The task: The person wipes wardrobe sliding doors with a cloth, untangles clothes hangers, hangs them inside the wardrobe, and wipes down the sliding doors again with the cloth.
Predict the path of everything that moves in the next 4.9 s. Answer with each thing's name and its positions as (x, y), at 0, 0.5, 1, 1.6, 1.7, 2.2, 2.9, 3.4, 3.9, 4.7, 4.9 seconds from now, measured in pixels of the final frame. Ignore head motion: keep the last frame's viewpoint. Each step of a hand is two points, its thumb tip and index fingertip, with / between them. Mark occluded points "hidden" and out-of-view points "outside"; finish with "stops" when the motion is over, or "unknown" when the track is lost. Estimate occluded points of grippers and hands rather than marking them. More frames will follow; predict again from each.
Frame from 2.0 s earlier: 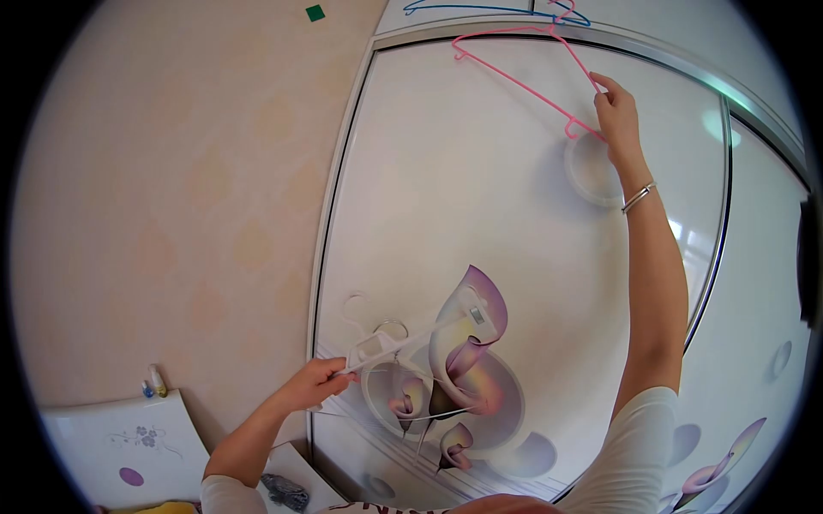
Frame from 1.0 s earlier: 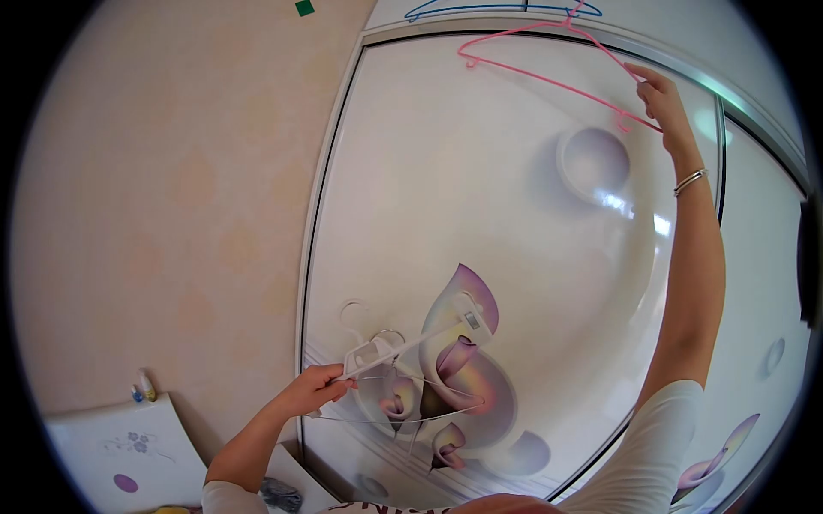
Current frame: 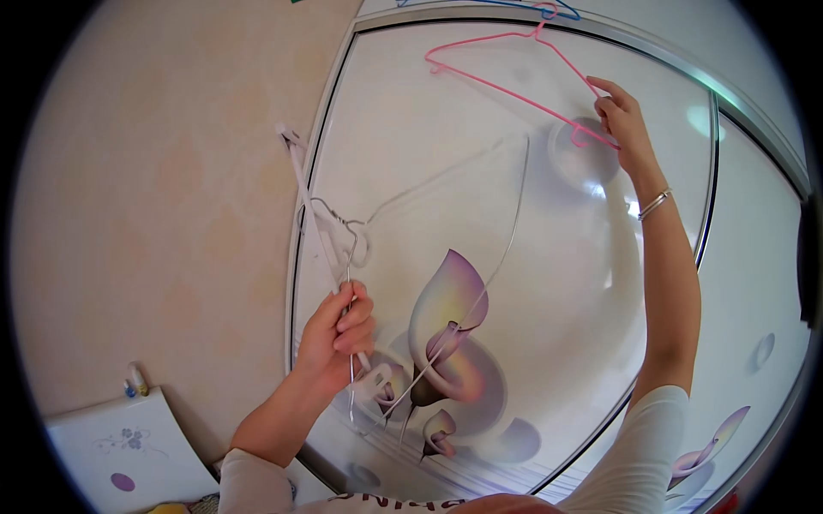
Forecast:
pink plastic hanger: (530, 71) (518, 68) (517, 79) (451, 65) (451, 66) (468, 67) (510, 61) (531, 86) (422, 176) outside outside
white clip hanger: (321, 238) (289, 242) (410, 124) (405, 65) (407, 61) (424, 58) (498, 54) (507, 75) (372, 190) outside hidden
silver wire hanger: (431, 263) (365, 257) (383, 175) (400, 107) (406, 109) (428, 108) (475, 107) (484, 129) (395, 262) outside outside
blue hanger: (508, 5) (508, 5) (508, 5) (488, 9) (487, 9) (493, 15) (524, 11) (514, 19) hidden hidden hidden
left hand: (344, 284)/(359, 292) (341, 266)/(351, 261) (465, 136)/(461, 134) (437, 96)/(431, 86) (437, 94)/(431, 85) (454, 93)/(450, 85) (524, 90)/(529, 99) (528, 118)/(519, 117) (411, 224)/(385, 203) outside unknown
right hand: (600, 103)/(586, 82) (578, 105)/(569, 83) (552, 114)/(547, 94) (512, 31)/(512, 14) (504, 32)/(501, 16) (528, 45)/(521, 22) (524, 27)/(521, 23) (523, 44)/(515, 29) (421, 109)/(412, 110) outside unknown

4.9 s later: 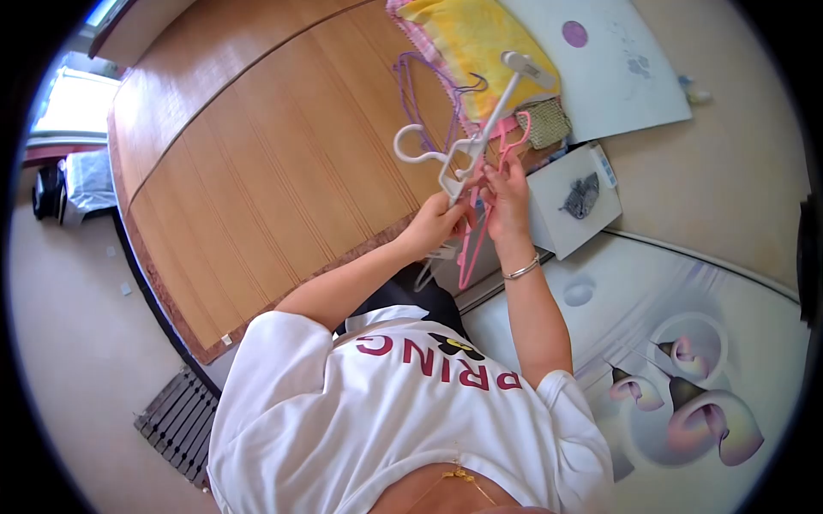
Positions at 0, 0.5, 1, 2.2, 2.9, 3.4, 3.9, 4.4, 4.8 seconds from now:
pink plastic hanger: (484, 193) (382, 137) (367, 141) (362, 138) (362, 138) (362, 138) (364, 140) (333, 154) (306, 269)
white clip hanger: (468, 161) (309, 162) (269, 191) (274, 221) stops
silver wire hanger: (444, 244) (362, 182) (334, 182) (364, 168) (358, 154) (359, 129) (323, 199) (305, 205) (294, 290)
bunch of purple hangers: (428, 100) (428, 100) (428, 100) (428, 100) (433, 103) (377, 137) (309, 197) (301, 198) (300, 285)
left hand: (466, 198)/(474, 183) (329, 174)/(331, 162) (296, 191)/(298, 179) (308, 188)/(302, 180) (368, 142)/(372, 147) (377, 130)/(372, 102) (303, 186)/(313, 193) (306, 173)/(304, 159) (279, 269)/(283, 259)
right hand: (485, 163)/(495, 147) (379, 132)/(378, 118) (377, 114)/(374, 109) (364, 150)/(361, 158) (450, 101)/(450, 100) (409, 137)/(400, 127) (397, 141)/(401, 133) (380, 142)/(372, 140) (343, 245)/(335, 248)

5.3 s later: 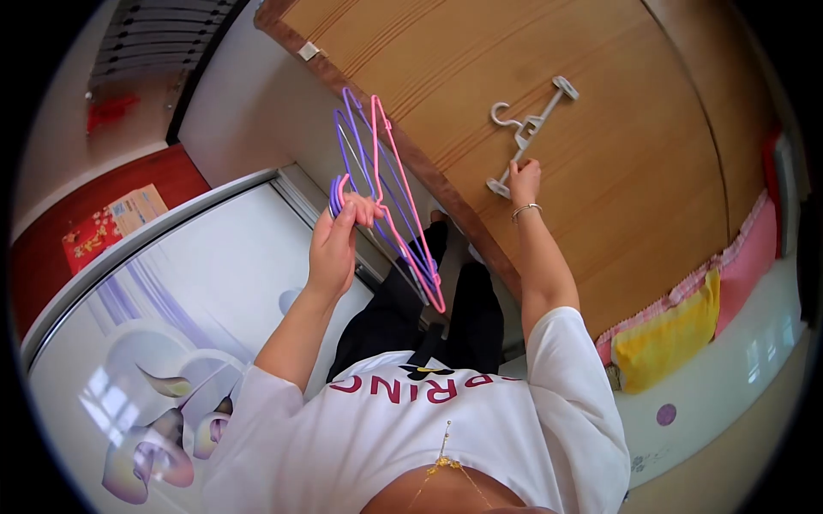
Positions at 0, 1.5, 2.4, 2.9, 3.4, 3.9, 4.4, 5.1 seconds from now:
pink plastic hanger: (399, 199) (281, 337) (158, 266) (100, 227) (77, 249) (78, 247) (70, 248) (58, 257)
white clip hanger: (531, 131) (212, 309) (144, 266) (101, 242) (75, 271) (71, 251) (61, 262) (52, 259)
silver wire hanger: (383, 231) (260, 395) hidden hidden hidden hidden (65, 268) (53, 270)
bunch of purple hangers: (379, 199) (271, 328) (169, 260) (115, 221) (86, 247) (84, 248) (76, 251) (69, 251)
sliding wardrobe door with flower print: (167, 373) (167, 373) (161, 439) (167, 459) (171, 476) (122, 482) stops
left hand: (350, 201)/(362, 219) (206, 363)/(213, 344) (124, 288)/(124, 268) (70, 254)/(71, 238) (56, 281)/(57, 269) (53, 279)/(51, 264) (36, 272)/(36, 261) unknown
right hand: (513, 162)/(526, 162) (257, 346)/(191, 342) (58, 338)/(47, 334) (63, 341)/(58, 344) (64, 360)/(67, 367) (75, 248)/(62, 253) (65, 257)/(56, 251) (45, 265)/(40, 258)

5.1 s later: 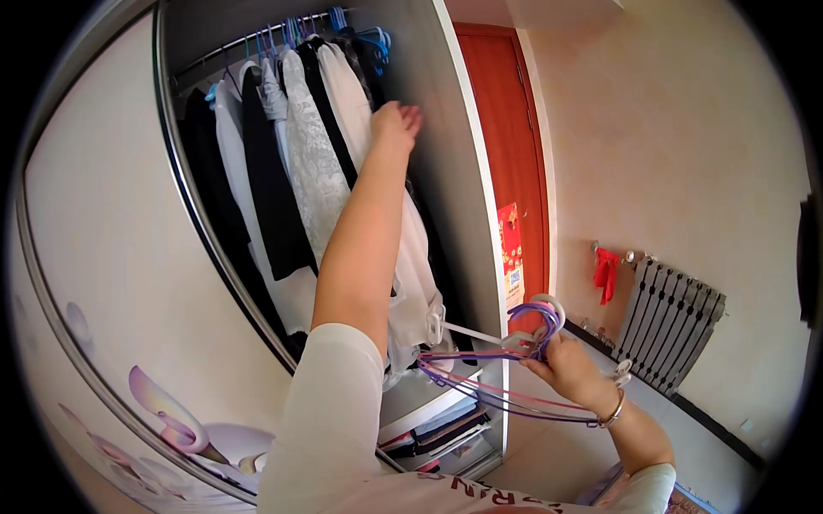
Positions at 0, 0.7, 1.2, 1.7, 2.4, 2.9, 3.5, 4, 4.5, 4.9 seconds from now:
pink plastic hanger: (517, 373) (544, 248) (444, 128) (399, 69) (381, 32) (406, 32) hidden hidden hidden hidden
white clip hanger: (521, 343) (551, 246) (457, 63) (389, 35) (398, 13) (389, 14) (363, 23) (363, 23) hidden hidden
silver wire hanger: (508, 385) (531, 254) (440, 142) (400, 79) hidden hidden hidden hidden hidden hidden
bunch of purple hangers: (512, 382) (553, 288) (456, 141) (395, 89) (377, 52) (380, 57) (385, 70) (385, 70) hidden hidden
bunch of hanging clothes: (309, 199) (295, 181) (294, 190) (310, 172) (292, 152) (299, 157) (292, 148) (322, 173) (349, 182) (333, 233)
left hand: (393, 103)/(396, 101) (335, 68)/(342, 72) (295, 73)/(305, 78) (303, 73)/(307, 75) (329, 70)/(327, 72) (344, 74)/(343, 74) (320, 33)/(308, 21) (296, 56)/(288, 44) (348, 54)/(328, 39) (236, 183)/(223, 148)
right hand: (525, 364)/(540, 337) (558, 250)/(565, 226) (469, 83)/(468, 66) (375, 37)/(380, 31) (362, 17)/(368, 15) (352, 25)/(351, 15) (302, 27)/(298, 24) (340, 48)/(336, 42) (354, 28)/(349, 21) (339, 53)/(339, 37)

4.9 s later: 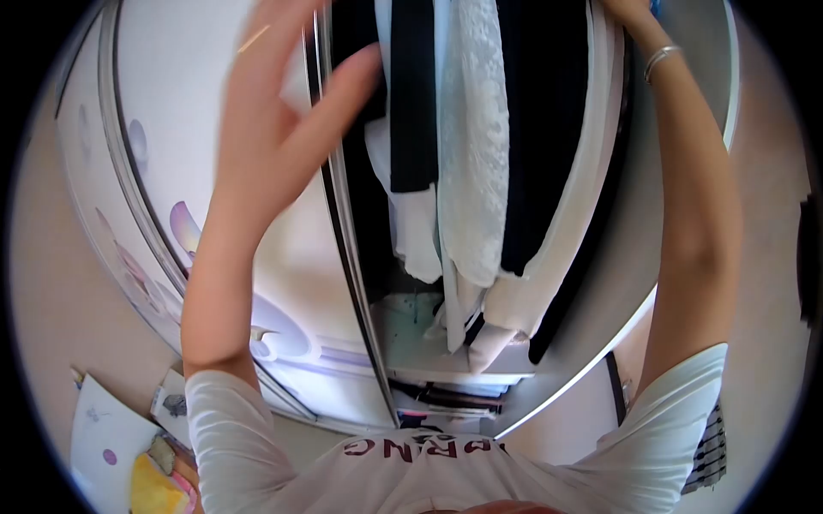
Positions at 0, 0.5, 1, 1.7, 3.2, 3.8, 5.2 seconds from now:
sliding wardrobe door with flower print: (264, 251) (259, 250) (275, 240) (369, 280) (313, 381) hidden hidden
bunch of hanging clothes: (476, 180) (443, 256) (467, 252) hidden hidden hidden hidden
left hand: (366, 57)/outside (323, 265)/(315, 224) (371, 302)/(365, 244) (561, 358)/(586, 292) outside unknown
right hand: outside (484, 193)/(470, 158) (450, 205)/(440, 163) (557, 259)/(566, 229) (461, 512)/(453, 505) (234, 478)/(230, 475) (147, 408)/(148, 405)

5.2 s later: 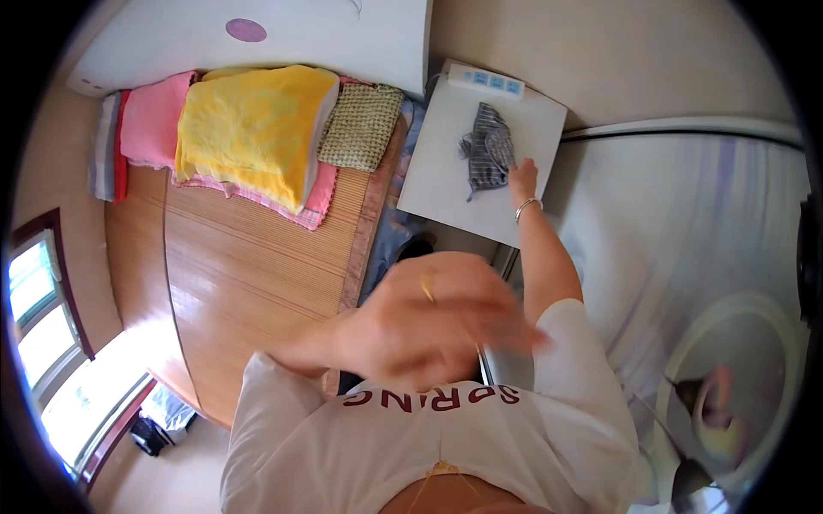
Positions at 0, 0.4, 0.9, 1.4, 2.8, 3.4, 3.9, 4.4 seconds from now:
gray striped cloth: (487, 149) (490, 145) (590, 386) hidden hidden hidden hidden hidden
left hand: (473, 335)/(524, 338) (663, 238)/(733, 257) (625, 414)/(664, 393) unknown
right hand: (513, 165)/(520, 162) (508, 156)/(510, 154) (598, 377)/(606, 350) unknown

